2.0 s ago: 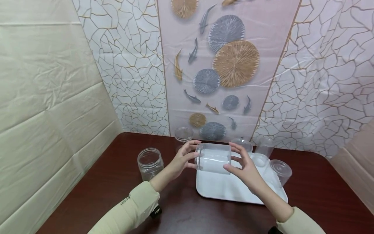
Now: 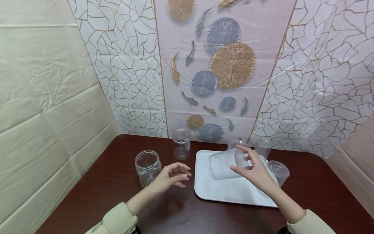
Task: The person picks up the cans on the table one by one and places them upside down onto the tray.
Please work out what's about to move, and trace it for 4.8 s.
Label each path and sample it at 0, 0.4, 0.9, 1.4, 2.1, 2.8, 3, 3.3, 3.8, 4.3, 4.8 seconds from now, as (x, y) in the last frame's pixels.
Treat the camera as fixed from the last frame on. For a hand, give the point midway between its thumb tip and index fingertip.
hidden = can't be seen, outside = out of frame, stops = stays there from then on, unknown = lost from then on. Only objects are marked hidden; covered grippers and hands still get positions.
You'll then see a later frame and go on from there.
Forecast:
wide clear round plastic jar: (227, 164) (232, 165) (237, 167) (239, 170) (240, 174) (241, 177) stops
left hand: (192, 172) (189, 176) (186, 179) stops
right hand: (236, 155) (238, 156) (240, 157) (240, 160) (240, 163) (239, 167) (238, 168) stops

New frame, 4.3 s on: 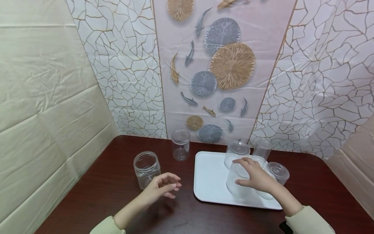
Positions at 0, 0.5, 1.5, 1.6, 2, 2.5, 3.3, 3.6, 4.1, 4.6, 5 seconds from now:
left hand: (182, 182) (183, 181) (198, 167) (198, 164) (198, 154) (196, 137) (196, 129) (196, 128) (192, 128) (194, 133) (194, 137)
right hand: (237, 171) (236, 172) (232, 171) (231, 172) (229, 176) (226, 179) unknown

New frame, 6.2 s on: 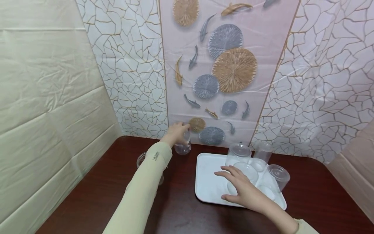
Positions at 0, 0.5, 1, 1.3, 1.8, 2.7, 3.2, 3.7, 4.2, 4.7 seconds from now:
tall clear round plastic jar: (183, 141) (186, 140) (191, 136) (193, 137) (195, 135) (203, 137) (209, 140) (212, 148) (211, 154) (210, 157)
left hand: (193, 138) (196, 137) (195, 132) (196, 132) (196, 129) (193, 131) (196, 133) (197, 139) (197, 144) (196, 146)
right hand: (221, 184) (221, 182) (222, 176) (222, 175) (224, 167) (236, 153) (238, 148) (237, 144) (233, 150) (230, 153)

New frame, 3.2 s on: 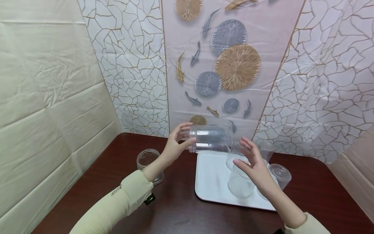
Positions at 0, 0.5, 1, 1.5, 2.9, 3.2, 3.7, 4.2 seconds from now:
tall clear round plastic jar: (211, 139) (214, 146) (213, 153) (212, 156) (209, 163) (209, 167) (208, 169) (211, 168)
left hand: (198, 131) (199, 137) (198, 143) (197, 145) (193, 154) (191, 161) (187, 166) (183, 167)
right hand: (240, 147) (239, 143) (235, 149) (232, 152) (231, 156) (229, 158) (226, 159) (221, 156)

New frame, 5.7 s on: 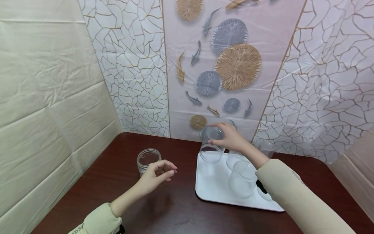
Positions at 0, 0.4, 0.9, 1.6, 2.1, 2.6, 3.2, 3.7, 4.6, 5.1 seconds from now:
tall clear round plastic jar: (212, 144) (212, 144) (212, 145) (214, 151) stops
right hand: (213, 133) (211, 132) (209, 138) (210, 141) (210, 142) (210, 141) (208, 141) (206, 144) (216, 154) (225, 156)

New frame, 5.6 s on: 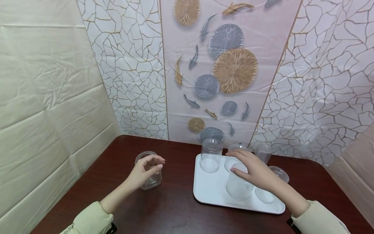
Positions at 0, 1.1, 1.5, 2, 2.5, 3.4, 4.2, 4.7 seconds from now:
clear square jar with label: (148, 170) (148, 170) (148, 170) (148, 170) (150, 170) (151, 170) (162, 162) (170, 155)
left hand: (168, 163) (163, 149) (165, 149) (167, 157) (161, 163) (160, 160) (169, 154) (174, 148)
right hand: (231, 161) (241, 161) (241, 162) (240, 163) (238, 163) (237, 162) (235, 161) (236, 159)

